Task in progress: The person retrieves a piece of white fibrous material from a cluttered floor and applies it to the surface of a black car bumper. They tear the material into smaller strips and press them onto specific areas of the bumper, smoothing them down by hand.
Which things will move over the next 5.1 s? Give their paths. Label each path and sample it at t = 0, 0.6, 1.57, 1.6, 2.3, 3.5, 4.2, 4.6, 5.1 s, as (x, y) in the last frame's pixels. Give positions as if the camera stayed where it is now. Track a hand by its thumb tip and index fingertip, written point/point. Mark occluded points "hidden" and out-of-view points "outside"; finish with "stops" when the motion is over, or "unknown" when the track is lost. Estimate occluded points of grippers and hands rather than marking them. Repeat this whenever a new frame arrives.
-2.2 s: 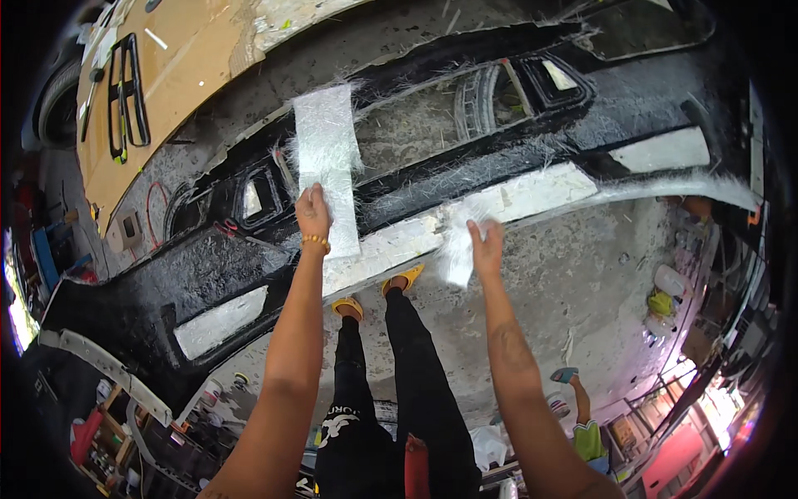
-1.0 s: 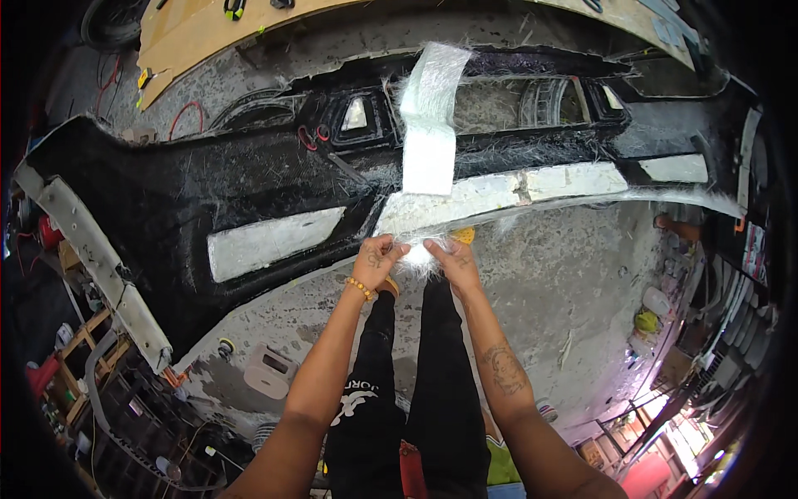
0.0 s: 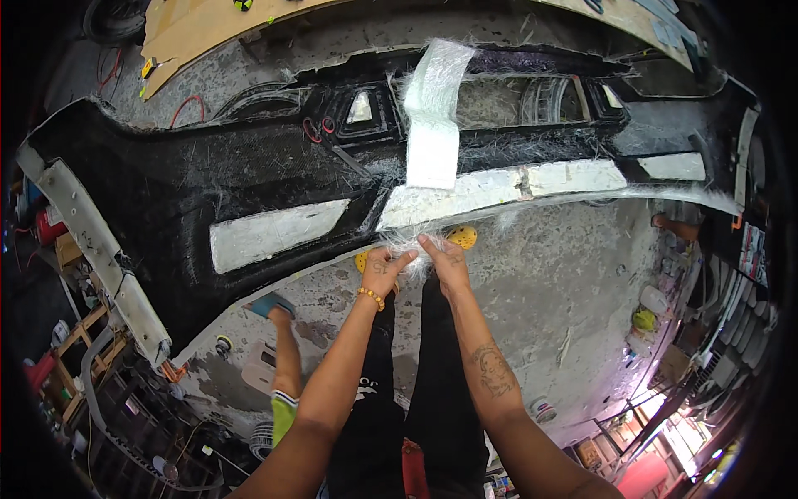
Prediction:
small white fiberglass tuft: (409, 247) (406, 245) (398, 243) (397, 243) (383, 253) (396, 260) (394, 241) (393, 241) (389, 235)
left hand: (414, 256)/(404, 263) (396, 251)/(391, 264) (347, 234)/(353, 230) (352, 236)/(358, 233) (357, 250)/(362, 250) (387, 258)/(379, 254) (382, 239)/(359, 228) (376, 243)/(353, 229) (404, 251)/(388, 235)
right hand: (422, 236)/(420, 239) (432, 237)/(429, 232) (407, 251)/(416, 239) (404, 251)/(413, 239) (402, 255)/(398, 245) (407, 257)/(409, 251) (408, 229)/(418, 231) (414, 249)/(417, 240) (411, 253)/(400, 232)

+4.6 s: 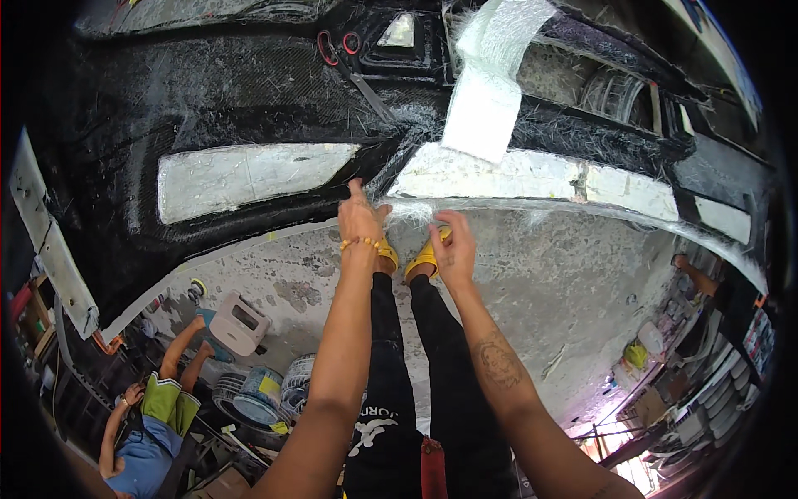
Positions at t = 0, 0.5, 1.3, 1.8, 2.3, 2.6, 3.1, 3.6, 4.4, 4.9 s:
white fiberglass mat scrap: (537, 218) (537, 218) (537, 218) (537, 218) (537, 218) (537, 218) (573, 267) (569, 306) (464, 279) (472, 121)
left hand: (385, 210)/(359, 185) (419, 228)/(403, 203) (460, 222)/(438, 202) (410, 228)/(393, 211) (516, 245)/(506, 229) (529, 206)/(513, 195) (559, 264)/(559, 256) (568, 287)/(556, 272) (435, 245)/(434, 258) (374, 217)/(380, 226)
right hand: (433, 229)/(440, 219) (427, 231)/(419, 203) (461, 340)/(465, 323) (517, 384)/(524, 370) (550, 343)/(562, 319) (578, 326)/(580, 307) (586, 307)/(589, 295) (576, 285)/(575, 275) (450, 233)/(460, 245) (481, 109)/(497, 101)

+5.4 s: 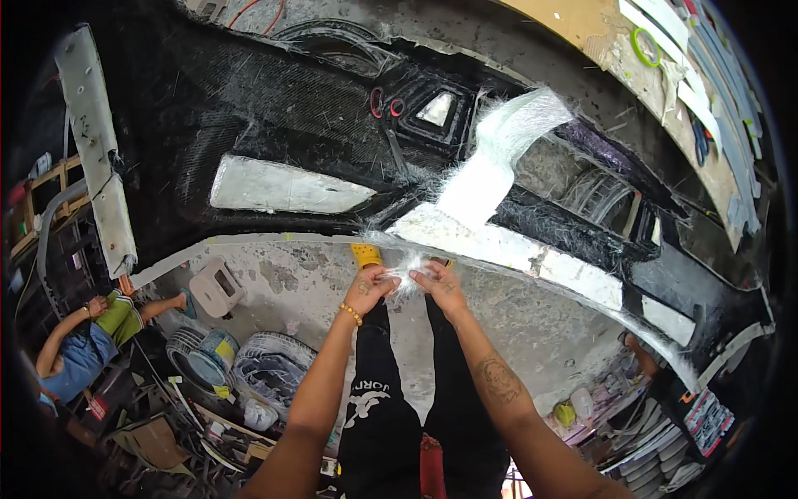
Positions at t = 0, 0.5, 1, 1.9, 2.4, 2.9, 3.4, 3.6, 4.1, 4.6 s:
small white fiberglass tuft: (404, 273) (361, 263) (381, 279) (358, 259) (378, 269) (386, 270) (386, 249) (386, 249) (387, 240) (381, 238)
left hand: (398, 281)/(396, 281) (354, 261)/(353, 262) (369, 269)/(367, 268) (342, 249)/(345, 249) (371, 262)/(366, 249) (373, 270)/(367, 265) (379, 241)/(373, 235) (379, 238)/(372, 233) (373, 233)/(366, 228) (367, 232)/(361, 224)
right hand: (412, 274)/(414, 274) (431, 274)/(430, 274) (392, 279)/(390, 276) (399, 259)/(398, 260) (379, 264)/(378, 264) (383, 265)/(387, 269) (391, 247)/(396, 245) (395, 242)/(400, 244) (399, 252)/(405, 249) (388, 261)/(393, 239)

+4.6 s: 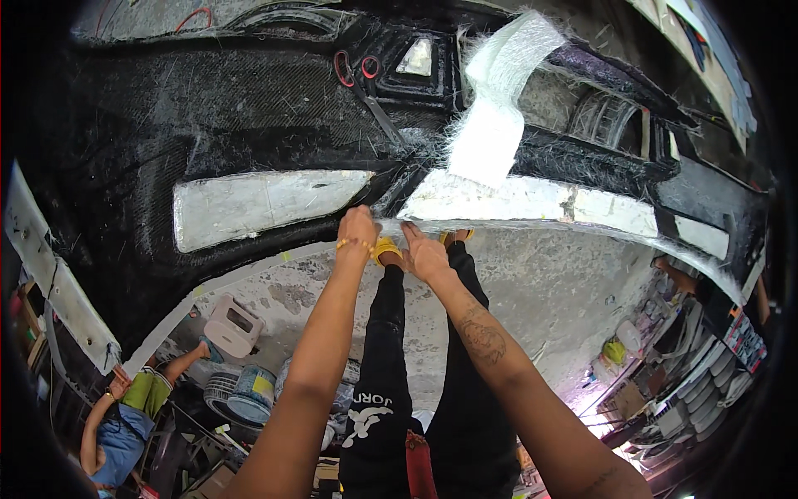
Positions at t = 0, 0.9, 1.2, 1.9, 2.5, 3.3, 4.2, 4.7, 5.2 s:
white fiberglass mat scrap: (480, 147) (480, 147) (480, 147) (480, 147) (480, 147) (510, 221) (467, 311) (483, 213) (476, 209)
small white fiberglass tuft: hidden hidden hidden hidden hidden hidden hidden (354, 258) (398, 302)
left hand: (374, 224)/(366, 217) (422, 240)/(403, 224) (437, 238)/(414, 223) (476, 147)/(450, 131) (484, 212)/(473, 193) (496, 219)/(489, 221) (460, 294)/(457, 289) (338, 268)/(334, 264) (399, 299)/(396, 294)
right hand: (407, 249)/(406, 224) (678, 478)/(671, 467) unknown

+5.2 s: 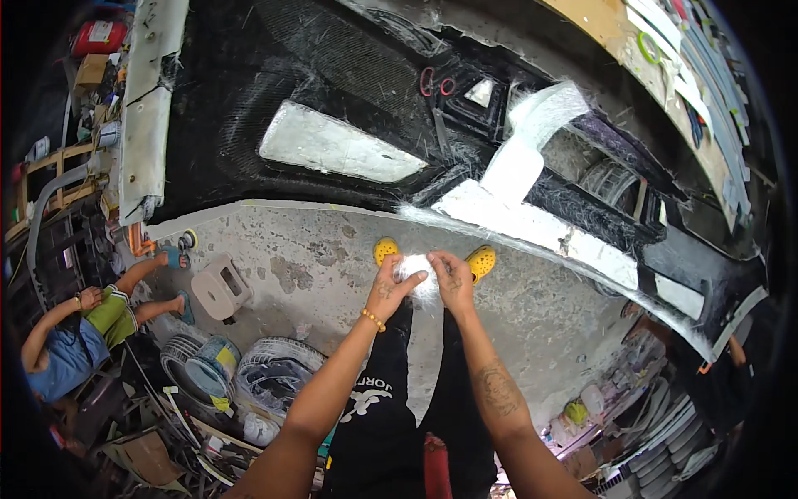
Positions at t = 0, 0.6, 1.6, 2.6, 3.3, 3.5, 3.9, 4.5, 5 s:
small white fiberglass tuft: (416, 274) (440, 276) (447, 272) (435, 251) (435, 249) (434, 247) (440, 248) (443, 252) (417, 245)
left hand: (420, 270)/(415, 267) (439, 272)/(426, 279) (441, 268)/(433, 262) (392, 247)/(390, 245) (428, 245)/(421, 244) (425, 242)/(419, 240) (437, 250)/(434, 245) (435, 250)/(426, 244) (404, 243)/(402, 245)
right hand: (429, 258)/(430, 260) (436, 243)/(449, 255) (459, 261)/(460, 263) (467, 250)/(462, 250) (442, 245)/(443, 242) (444, 243)/(438, 240) (454, 236)/(444, 235) (456, 234)/(449, 238) (476, 228)/(473, 229)

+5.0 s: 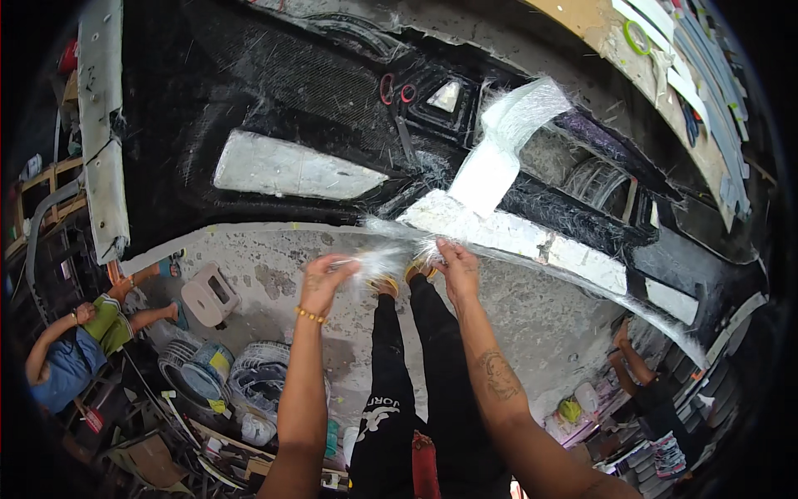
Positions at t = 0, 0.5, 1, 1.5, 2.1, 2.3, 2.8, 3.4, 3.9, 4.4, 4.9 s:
small white fiberglass tuft: (378, 262) (394, 259) (365, 265) (349, 264) (359, 274) (358, 275) (359, 222) stops
left hand: (361, 262)/(361, 263) (371, 254)/(367, 254) (357, 259)/(354, 252) (328, 260)/(328, 257) (355, 263)/(352, 256) (352, 266)/(347, 261) (346, 215)/(341, 209) (353, 223)/(349, 217) (354, 224)/(346, 220) (347, 229)/(342, 218) (354, 230)/(355, 227)
right hand: (441, 241)/(439, 242) (413, 246)/(414, 241) (378, 257)/(376, 253) (390, 259)/(384, 257) (366, 267)/(367, 265) (366, 269)/(368, 266) (363, 229)/(367, 215) (377, 217)/(373, 216) (385, 219)/(381, 211) (374, 242)/(370, 230) (382, 239)/(373, 227)

